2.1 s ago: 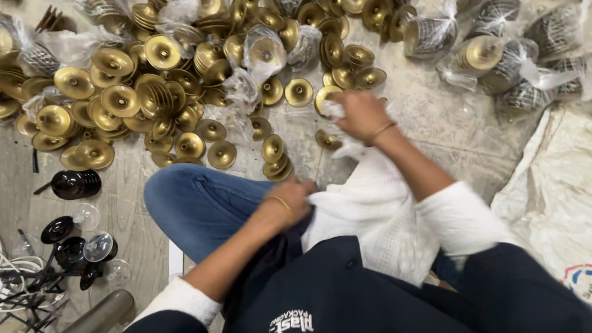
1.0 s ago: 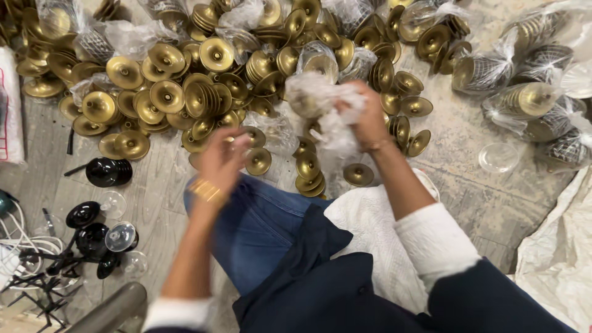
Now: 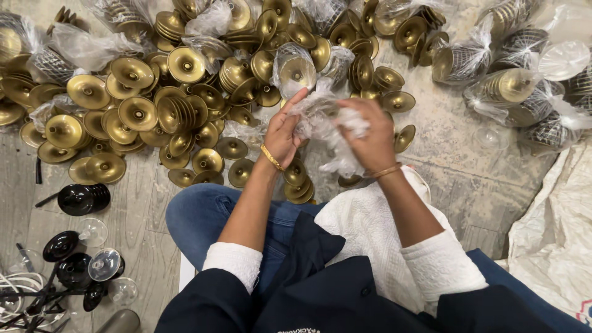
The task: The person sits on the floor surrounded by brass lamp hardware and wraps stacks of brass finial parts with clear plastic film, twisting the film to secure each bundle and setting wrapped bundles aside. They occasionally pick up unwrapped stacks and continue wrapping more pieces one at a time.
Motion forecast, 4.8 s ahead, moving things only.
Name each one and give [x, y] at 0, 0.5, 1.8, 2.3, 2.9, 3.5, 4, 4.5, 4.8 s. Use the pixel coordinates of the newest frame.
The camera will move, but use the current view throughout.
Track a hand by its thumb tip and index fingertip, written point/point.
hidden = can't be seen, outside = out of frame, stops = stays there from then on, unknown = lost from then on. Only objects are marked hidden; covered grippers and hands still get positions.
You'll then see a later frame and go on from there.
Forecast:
crumpled wad of clear plastic film: [344, 143] [347, 133] [332, 137] [322, 149] [352, 152] [374, 135] [341, 125] [340, 144] [326, 163]
clear plastic bag with a brass disc: [316, 113] [314, 120] [312, 130] hidden hidden hidden hidden hidden hidden
empty clear plastic bag: [248, 134] [248, 134] [248, 134] [248, 134] [252, 98] hidden hidden hidden hidden
empty clear plastic bag: [211, 20] [211, 20] [211, 20] [211, 20] [211, 20] [212, 10] [294, 99] hidden hidden
left hand: [302, 116]/[309, 88] [298, 117]/[305, 103] [301, 128]/[303, 120] [317, 128]/[316, 114] [263, 93]/[261, 85] [215, 21]/[208, 17] [281, 118]/[283, 111] [330, 149]/[334, 130] [323, 152]/[325, 134]
right hand: [338, 126]/[342, 103] [348, 109]/[354, 101] [338, 111]/[343, 97] [318, 144]/[314, 119] [343, 132]/[348, 123] [374, 124]/[376, 121] [331, 147]/[336, 115] [339, 132]/[349, 115] [322, 153]/[313, 139]

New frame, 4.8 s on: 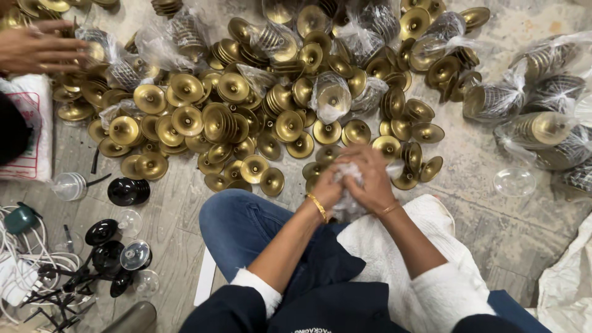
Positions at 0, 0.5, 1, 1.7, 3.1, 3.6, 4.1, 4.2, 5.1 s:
crumpled wad of clear plastic film: [350, 185] [375, 178] [369, 171] [354, 150] [347, 145] [351, 176] [392, 167] [419, 165] [366, 183]
short bagged stack of brass discs: [257, 80] [257, 80] [293, 119] [321, 143] [316, 173] [321, 152] [332, 149] hidden hidden
bagged stack of brass discs: [331, 96] [331, 96] [331, 96] [331, 96] [331, 96] [331, 96] [331, 96] [331, 96] [340, 158]
left hand: [347, 174]/[351, 157] [295, 100]/[295, 90] [276, 123]/[274, 116] [306, 144]/[287, 117] [310, 147]/[328, 142] [322, 152]/[323, 135] [314, 131]/[321, 124] [310, 103]/[311, 86] [351, 176]/[334, 142]
right hand: [348, 175]/[341, 160] [367, 185]/[378, 173] [367, 172]/[364, 151] [340, 152]/[348, 147] [344, 139]/[355, 127] [340, 159]/[347, 148] [398, 147]/[408, 139] [430, 148]/[433, 141] [355, 174]/[366, 165]

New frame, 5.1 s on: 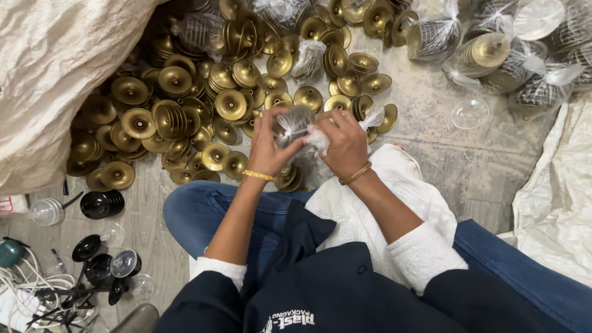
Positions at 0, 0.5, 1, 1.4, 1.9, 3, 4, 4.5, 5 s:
crumpled wad of clear plastic film: [320, 143] [330, 120] [321, 141] [332, 137] [323, 153] [366, 122] [366, 106] [352, 122] [323, 135]
bagged stack of brass discs: [294, 126] [297, 155] [283, 138] [290, 137] [283, 134] hidden hidden hidden hidden
left hand: [308, 141]/[285, 111] [284, 169]/[294, 137] [274, 132]/[273, 109] [267, 143]/[274, 119] [284, 132]/[269, 107] [245, 125]/[242, 112] [145, 90]/[144, 86] [172, 103]/[206, 108] [305, 135]/[297, 103]
right hand: [309, 137]/[315, 125] [330, 111]/[339, 98] [304, 136]/[311, 125] [321, 120]/[328, 120] [311, 134]/[312, 126] [377, 91]/[366, 88] [375, 87]/[371, 79] [354, 106]/[351, 96] [315, 124]/[316, 116]

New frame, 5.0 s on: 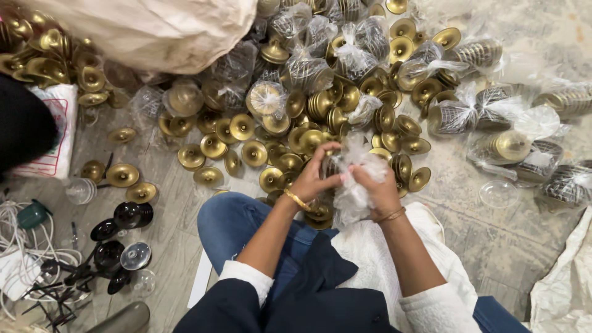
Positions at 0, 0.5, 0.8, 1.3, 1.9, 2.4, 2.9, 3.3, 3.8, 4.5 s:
crumpled wad of clear plastic film: [358, 180] [403, 167] [427, 188] hidden hidden hidden hidden [410, 195] [332, 178] [346, 173]
tall bagged stack of brass discs: hidden hidden hidden [202, 25] [227, 31] [277, 65] [293, 93] [304, 116] [310, 133] [331, 137]
left hand: [345, 177]/[341, 146] [307, 145]/[311, 136] [295, 126]/[300, 117] [215, 52]/[199, 7] [203, 39]/[224, 22] [252, 57]/[272, 66] [260, 87]/[252, 95] [307, 124]/[285, 110] [292, 134]/[289, 130] [331, 133]/[322, 121]
right hand: [352, 169]/[355, 162] [412, 153]/[424, 142] [434, 184]/[421, 171] [471, 253]/[465, 226] [444, 226]/[444, 203] [450, 227]/[451, 204] [513, 294]/[502, 264] [413, 201]/[420, 177] [329, 168]/[345, 135] [344, 151]/[346, 145]

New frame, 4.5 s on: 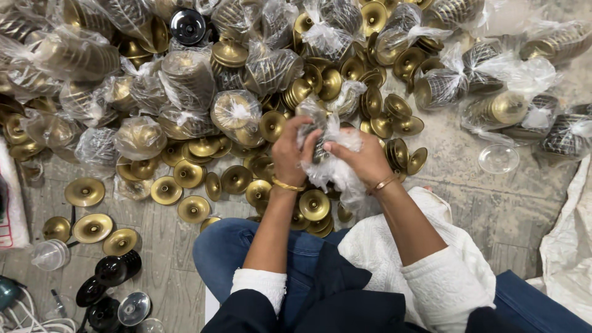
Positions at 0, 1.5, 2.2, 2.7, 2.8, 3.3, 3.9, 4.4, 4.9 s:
crumpled wad of clear plastic film: [340, 168] [357, 150] [334, 176] [339, 171] [339, 168] [331, 178] [333, 189] [419, 173] [402, 170]
small bagged stack of brass discs: [349, 97] [349, 97] [349, 97] [349, 97] [349, 97] [349, 97] [349, 97] [365, 103] [289, 82]
tall bagged stack of brass discs: [316, 134] [324, 135] [313, 137] [334, 129] hidden hidden hidden hidden hidden
left hand: [316, 131]/[304, 120] [328, 157]/[314, 112] [293, 131]/[290, 125] [306, 130]/[310, 122] [332, 154]/[324, 133] [306, 145]/[302, 131] [331, 152]/[331, 132] [343, 110]/[349, 98] [301, 88]/[298, 78]
right hand: [333, 146]/[334, 137] [350, 132]/[349, 124] [339, 148]/[337, 139] [347, 154]/[348, 129] [344, 154]/[352, 129] [336, 164]/[335, 148] [331, 167]/[327, 146] [421, 153]/[430, 152] [408, 152]/[412, 145]

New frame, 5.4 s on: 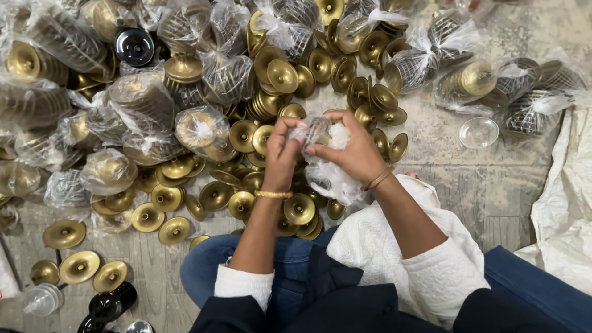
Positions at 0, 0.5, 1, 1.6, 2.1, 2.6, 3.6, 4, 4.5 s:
crumpled wad of clear plastic film: [333, 171] [344, 161] [477, 89] [495, 100] [494, 65] [392, 57] [348, 148] [352, 148] [349, 138]
small bagged stack of brass discs: [314, 134] [323, 130] [276, 124] [286, 133] [301, 140] [282, 155] hidden hidden hidden
tall bagged stack of brass discs: hidden hidden hidden outside outside outside [310, 113] [310, 115] [314, 117]
left hand: [305, 134]/[306, 126] [311, 139]/[316, 125] [250, 120]/[254, 111] [263, 125]/[268, 116] [275, 136]/[287, 127] [265, 121]/[267, 122] [309, 138]/[295, 98] [293, 138]/[296, 110] [270, 125]/[307, 117]
right hand: [311, 151]/[326, 118] [335, 128]/[347, 106] [469, 67]/[485, 42] [471, 81]/[494, 64] [464, 38]/[488, 26] [375, 38]/[368, 27] [335, 123]/[342, 116] [336, 119]/[337, 111] [343, 101]/[341, 95]

